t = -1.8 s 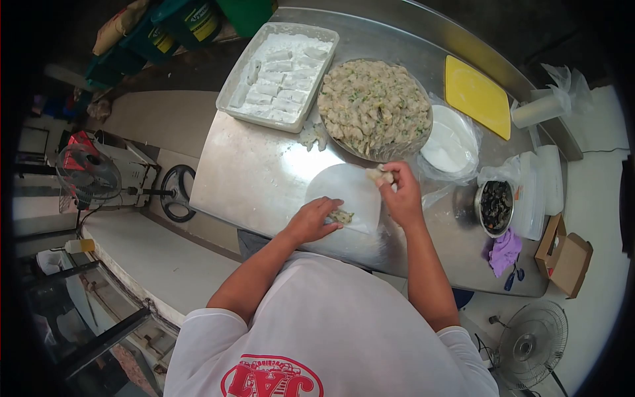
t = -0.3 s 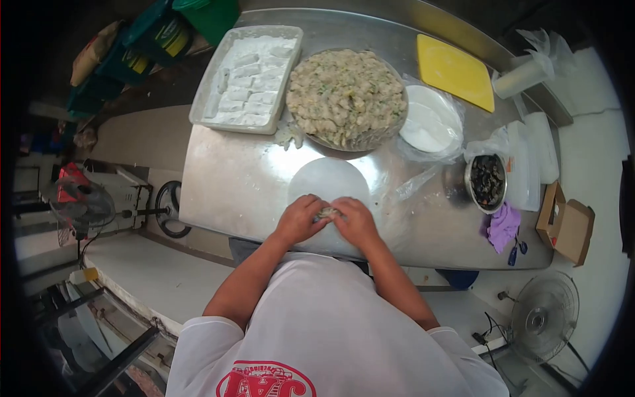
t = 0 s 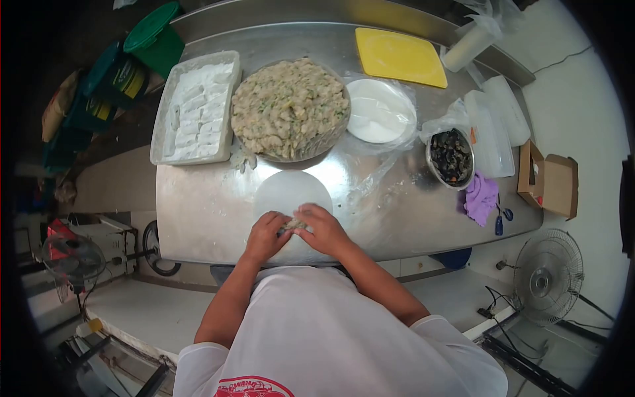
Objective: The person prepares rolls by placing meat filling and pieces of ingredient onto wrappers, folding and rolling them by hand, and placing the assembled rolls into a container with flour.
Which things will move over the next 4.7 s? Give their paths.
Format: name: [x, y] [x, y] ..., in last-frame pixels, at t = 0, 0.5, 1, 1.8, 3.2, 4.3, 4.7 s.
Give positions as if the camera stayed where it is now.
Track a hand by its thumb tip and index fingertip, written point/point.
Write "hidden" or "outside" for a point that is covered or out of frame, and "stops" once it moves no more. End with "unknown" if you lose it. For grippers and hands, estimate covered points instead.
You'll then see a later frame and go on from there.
round white wrapper: [293, 200] [293, 200] [293, 200] [293, 200] [299, 201] [306, 201] [305, 201]
right hand: [301, 224]/[299, 214] [435, 162]/[440, 161] [436, 165]/[433, 159] [302, 224]/[302, 216] [308, 230]/[301, 218] [325, 217]/[335, 210] [322, 214]/[328, 206]

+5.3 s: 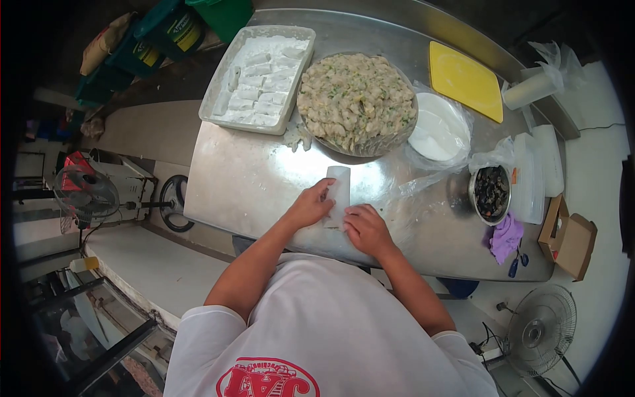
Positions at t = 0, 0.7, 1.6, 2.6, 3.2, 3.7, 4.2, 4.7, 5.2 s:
round white wrapper: [337, 197] [337, 196] [338, 190] [338, 184] [334, 190] [330, 194] [306, 179] [311, 171] [264, 109]
left hand: [332, 203]/[334, 184] [331, 224]/[332, 208] [328, 202]/[330, 198] [333, 189]/[331, 186] [332, 199]/[334, 184] [335, 200]/[326, 187] [299, 176]/[300, 160] [303, 170]/[308, 155] [271, 115]/[268, 97]
right hand: [348, 224]/[346, 217] [337, 226]/[338, 213] [339, 205]/[337, 194] [340, 196]/[339, 188] [341, 199]/[337, 186] [334, 201]/[334, 191] [329, 128]/[337, 103] [306, 185]/[300, 155] [362, 224]/[359, 215]

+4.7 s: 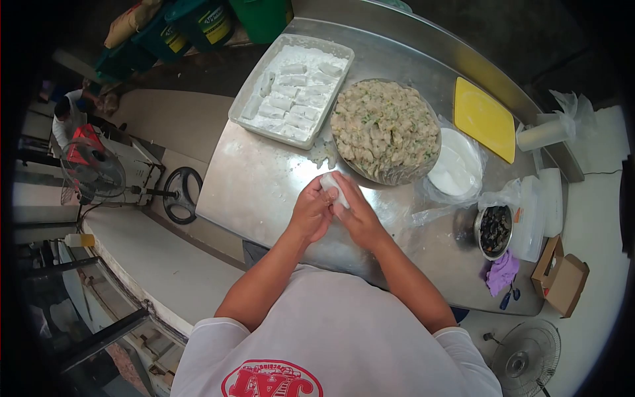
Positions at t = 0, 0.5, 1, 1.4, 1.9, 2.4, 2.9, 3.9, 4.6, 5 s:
round white wrapper: [333, 190] [293, 121] [338, 54] [330, 69] stops
round white wrapper: hidden hidden hidden [457, 166] [461, 195] [360, 217] [359, 214] stops
left hand: [332, 190]/[337, 176] [305, 130]/[303, 111] [351, 62]/[353, 49] [452, 189]/[454, 184] [453, 204]/[452, 203] [341, 249]/[343, 242] [343, 249]/[340, 241] [360, 244]/[352, 235] [363, 244]/[354, 235] [358, 239]/[355, 234]
right hand: [334, 206]/[331, 176] [377, 247]/[375, 238] [403, 255]/[404, 250] [425, 266]/[427, 261] [431, 268]/[430, 266] [358, 252]/[364, 232] [364, 243]/[369, 227] [370, 181]/[379, 151] [376, 184]/[380, 159] [374, 182]/[376, 163]

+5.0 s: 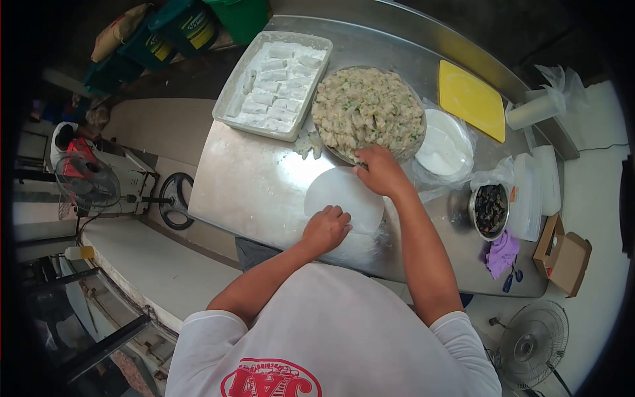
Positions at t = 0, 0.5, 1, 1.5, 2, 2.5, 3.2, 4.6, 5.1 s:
portion of meat filling: hidden [362, 160] [358, 198] [339, 224] [342, 223] [343, 222] [342, 222] [335, 219] [340, 222]
left hand: [349, 227]/[345, 222] [346, 228]/[342, 215] [337, 230]/[335, 204] [338, 229]/[339, 214] [339, 230]/[342, 216] [341, 230]/[343, 215] [305, 213]/[301, 198] [336, 223]/[335, 212] [309, 211]/[309, 202]
right hand: [360, 168]/[360, 149] [360, 165]/[358, 155] [360, 210]/[352, 192] [348, 229]/[343, 216] [353, 229]/[349, 219] [354, 227]/[352, 218] [371, 167]/[365, 153] [346, 227]/[342, 213] [431, 199]/[431, 205]

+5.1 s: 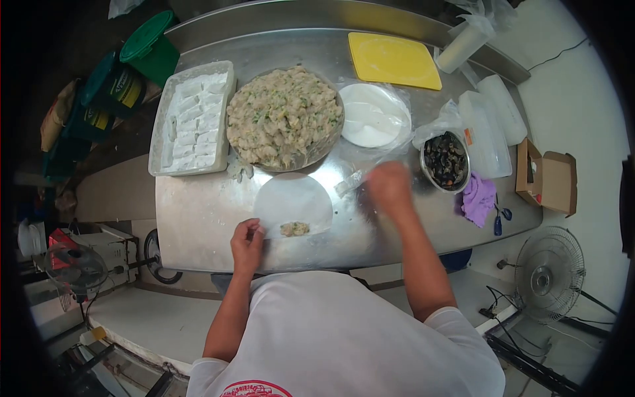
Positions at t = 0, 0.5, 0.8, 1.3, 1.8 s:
dark ingredient piece: hidden hidden [457, 166] [423, 167] [290, 227]
left hand: [260, 229]/[258, 220] [260, 231]/[256, 221] [257, 231]/[253, 222] [267, 232]/[263, 220] [292, 239]/[288, 216]
right hand: [371, 176]/[374, 181] [453, 172]/[458, 161] [457, 167]/[462, 162] [422, 168]/[422, 162] [300, 231]/[298, 225]

